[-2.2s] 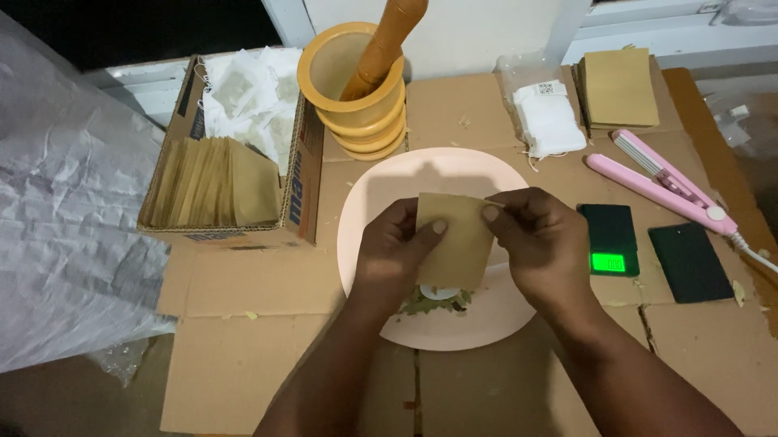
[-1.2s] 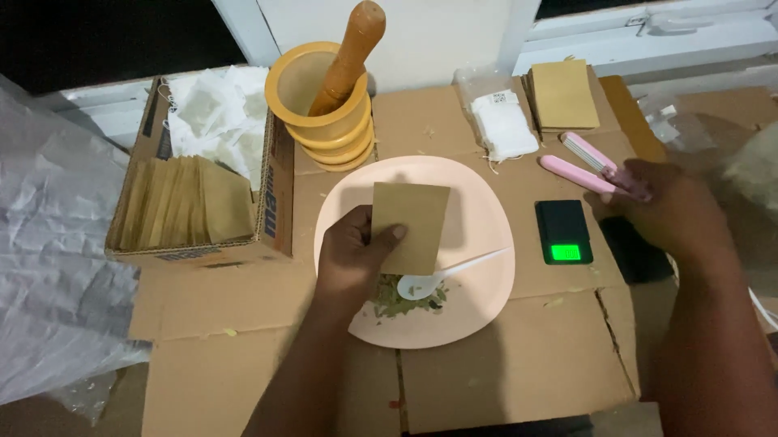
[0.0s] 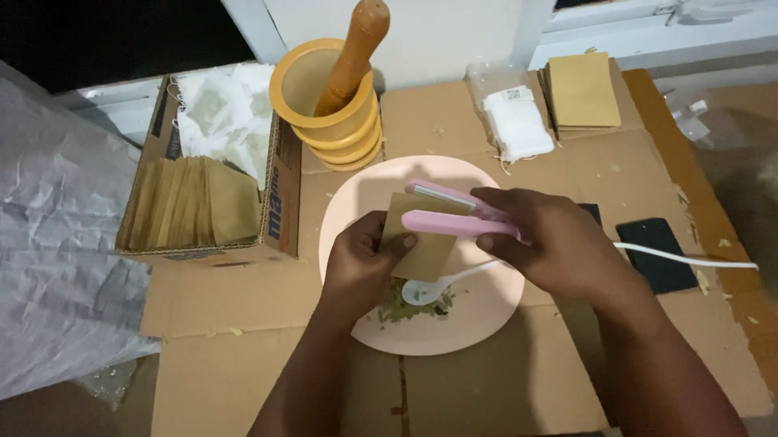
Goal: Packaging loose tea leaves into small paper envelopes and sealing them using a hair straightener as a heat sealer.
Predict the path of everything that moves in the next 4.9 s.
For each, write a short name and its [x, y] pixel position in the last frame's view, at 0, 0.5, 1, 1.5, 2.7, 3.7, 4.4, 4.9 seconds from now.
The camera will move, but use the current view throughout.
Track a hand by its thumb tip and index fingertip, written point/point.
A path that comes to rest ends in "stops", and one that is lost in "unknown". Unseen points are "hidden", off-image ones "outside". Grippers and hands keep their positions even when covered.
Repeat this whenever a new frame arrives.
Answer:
left hand: [410, 235]/[416, 221] [420, 245]/[423, 235] [421, 245]/[427, 232] [423, 245]/[426, 233] [419, 248]/[425, 228] stops

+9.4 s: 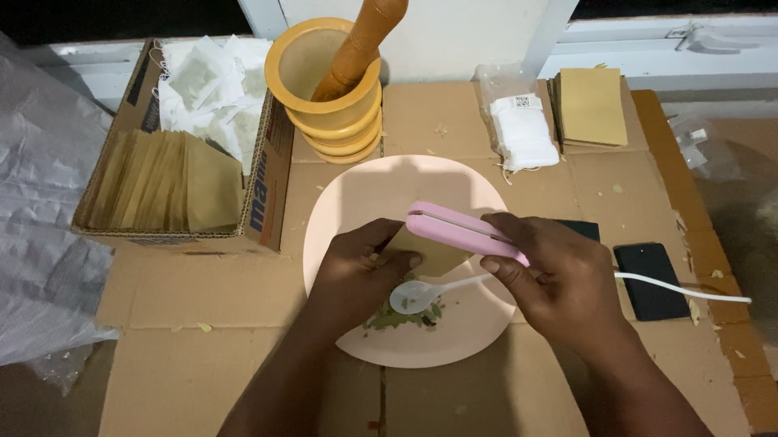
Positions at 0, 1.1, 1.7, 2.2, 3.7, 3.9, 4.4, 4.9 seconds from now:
brown paper envelope: [429, 249] [429, 248] [432, 260] [412, 236] [408, 237] [415, 238] [339, 173] [137, 132]
pink hair straightener: [483, 235] [483, 235] [482, 243] [632, 167] [612, 201] stops
left hand: [413, 258]/[419, 237] [415, 257]/[421, 238] [414, 247]/[417, 248] [392, 229]/[391, 236] [375, 207]/[381, 182] [399, 205]/[411, 180] [288, 148]/[320, 94] [99, 164]/[91, 154]
right hand: [491, 259]/[490, 218] [492, 259]/[491, 218] [486, 267]/[485, 217] [628, 195]/[638, 164] [440, 255]/[441, 242] [443, 257]/[440, 240] [469, 239]/[467, 205] [455, 239]/[454, 216]

